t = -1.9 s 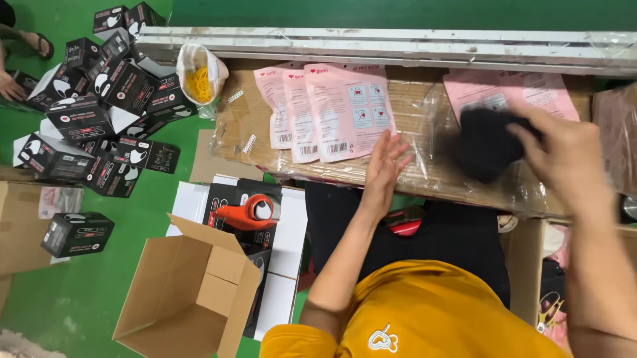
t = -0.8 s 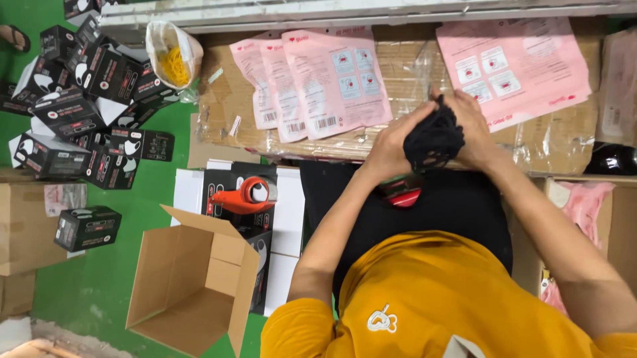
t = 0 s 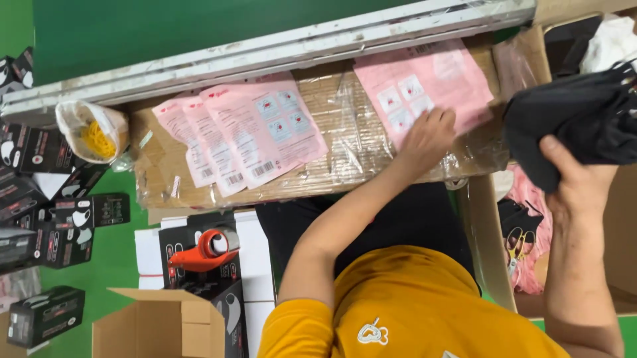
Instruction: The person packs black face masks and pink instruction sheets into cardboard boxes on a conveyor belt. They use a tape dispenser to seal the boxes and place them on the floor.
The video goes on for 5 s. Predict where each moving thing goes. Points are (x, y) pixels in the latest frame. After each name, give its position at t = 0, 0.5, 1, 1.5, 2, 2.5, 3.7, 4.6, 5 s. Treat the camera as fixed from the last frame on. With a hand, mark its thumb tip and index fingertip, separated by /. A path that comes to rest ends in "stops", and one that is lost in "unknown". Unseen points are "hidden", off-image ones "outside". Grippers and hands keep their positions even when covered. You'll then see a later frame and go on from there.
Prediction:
stack of black face masks: (569, 124) (502, 119) (495, 122) hidden hidden hidden hidden hidden hidden
stack of black face masks: hidden hidden outside outside outside outside (409, 139) (570, 120) (499, 129)
pink mask pouch: (423, 92) (427, 112) (460, 145) (409, 160) (393, 152) (301, 121) (280, 117) stops
pink mask pouch: hidden hidden hidden hidden hidden hidden (406, 83) (411, 113) (411, 114)
left hand: (447, 134)/(444, 133) (449, 97)/(446, 80) (458, 134)/(443, 79) (413, 138)/(409, 113) (382, 125)/(388, 116) (317, 131)/(303, 112) (408, 168)/(382, 103) (461, 137)/(454, 127) (447, 134)/(448, 127)
right hand: (542, 143)/(582, 104) (494, 125)/(498, 114) (490, 149)/(498, 126) (448, 141)/(426, 124) (420, 131)/(427, 95) (331, 93)/(328, 81) (423, 143)/(417, 98) (546, 142)/(576, 116) (488, 138)/(490, 128)

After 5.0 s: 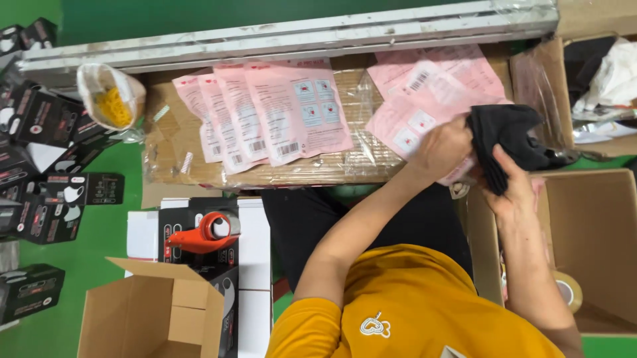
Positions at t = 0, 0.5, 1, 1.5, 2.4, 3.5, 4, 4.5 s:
stack of black face masks: (510, 141) (516, 120) (496, 127) (467, 141) hidden hidden hidden hidden
pink mask pouch: (423, 121) (425, 133) (426, 145) (454, 153) (392, 132) (164, 235) (186, 302) (146, 333)
left hand: (458, 143)/(459, 137) (467, 128)/(468, 65) (460, 133)/(450, 73) (453, 171)/(446, 96) (373, 115)/(379, 103) (197, 236)/(136, 208) (183, 319)/(181, 302) (190, 151)/(144, 144)
right hand: (496, 151)/(498, 143) (498, 134)/(505, 115) (487, 147)/(493, 132) (470, 167)/(469, 133) (417, 128)/(435, 65) unknown

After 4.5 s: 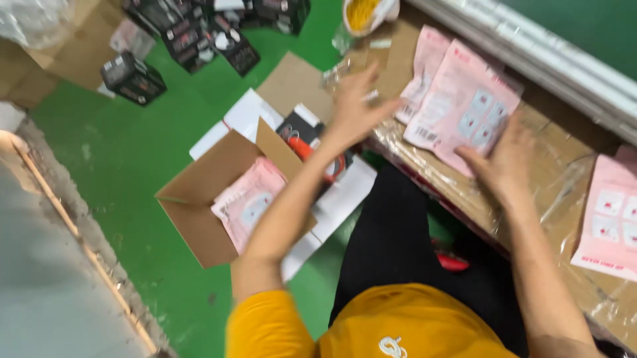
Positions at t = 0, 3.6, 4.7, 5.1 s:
stack of black face masks: hidden outside (611, 169) (541, 192)
left hand: (399, 106)/(367, 70) (556, 213)/(569, 204) (618, 182)/outside (538, 208)/(569, 140)
right hand: (459, 150)/(518, 111) outside outside (549, 215)/(597, 161)

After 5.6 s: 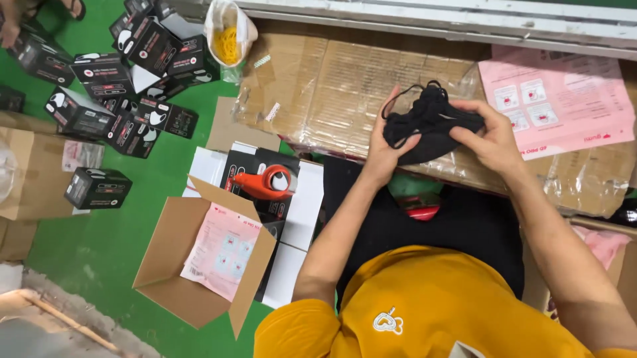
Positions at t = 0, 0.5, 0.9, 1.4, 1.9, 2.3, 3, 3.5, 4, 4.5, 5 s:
stack of black face masks: (430, 126) (447, 116) (434, 119) (481, 164) outside (612, 146) (530, 154) hidden hidden hidden hidden
stack of black face masks: hidden hidden hidden hidden hidden outside hidden hidden hidden outside (496, 71)
pink mask pouch: (555, 101) (555, 101) (555, 101) (555, 101) (549, 100) (542, 111) (544, 158) (534, 149) (361, 111) (337, 75) (337, 75)
left hand: (422, 138)/(397, 90) (374, 129)/(387, 97) (435, 136)/(416, 106) (458, 170)/(462, 160) (560, 131)/(564, 125) (570, 111)/(577, 102) (539, 174)/(571, 124) (514, 151)/(533, 139) (335, 65)/(337, 66) (284, 70)/(255, 56) (476, 118)/(456, 7)
right hand: (453, 130)/(453, 107) (478, 104)/(478, 89) (456, 132)/(487, 69) (482, 151)/(503, 102) outside (597, 141)/(618, 140) (551, 172)/(552, 146) (564, 155)/(576, 147) (577, 103)/(636, 45) outside (520, 94)/(495, 41)

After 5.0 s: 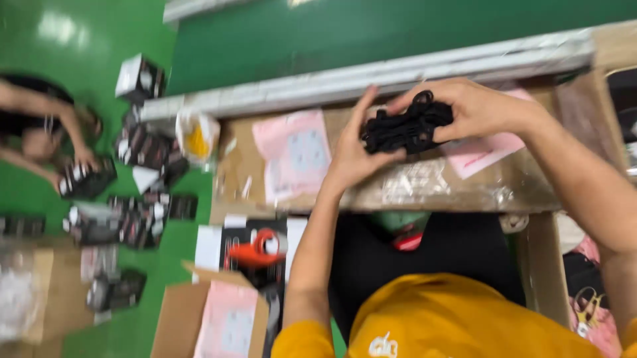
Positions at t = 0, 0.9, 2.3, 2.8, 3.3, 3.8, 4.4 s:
stack of black face masks: (406, 127) (405, 154) (420, 180) (511, 106) (591, 141) (488, 132) (484, 154)
pink mask pouch: (488, 139) (488, 139) (488, 139) (488, 139) (476, 107) (468, 166) (485, 178)
left hand: (406, 166)/(360, 89) (392, 176)/(368, 136) (409, 179)/(407, 169) (415, 125)/(414, 118) (510, 133)/(508, 128) (475, 125)/(467, 77) (474, 173)/(486, 140)
right hand: (432, 140)/(396, 106) (406, 176)/(411, 144) (405, 164)/(406, 129) (484, 125)/(498, 108) (554, 164)/(586, 135) (501, 147)/(523, 119) (498, 179)/(501, 155)

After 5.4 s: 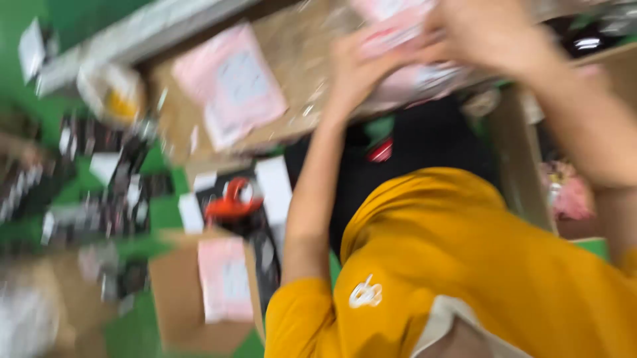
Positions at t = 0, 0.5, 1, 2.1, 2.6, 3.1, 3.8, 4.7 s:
pink mask pouch: (408, 60) (445, 54) (380, 53) (235, 60) (243, 50) stops
left hand: (406, 55)/(404, 39) (404, 40)/(402, 31) (364, 51)/(366, 46) (305, 52)/(282, 32) (349, 56)/(342, 29) (356, 39)/(351, 12) (463, 9)/outside (449, 23)/outside
right hand: (417, 64)/(430, 44) (427, 45)/(449, 27) (400, 49)/(408, 22) outside outside outside outside (498, 44)/outside

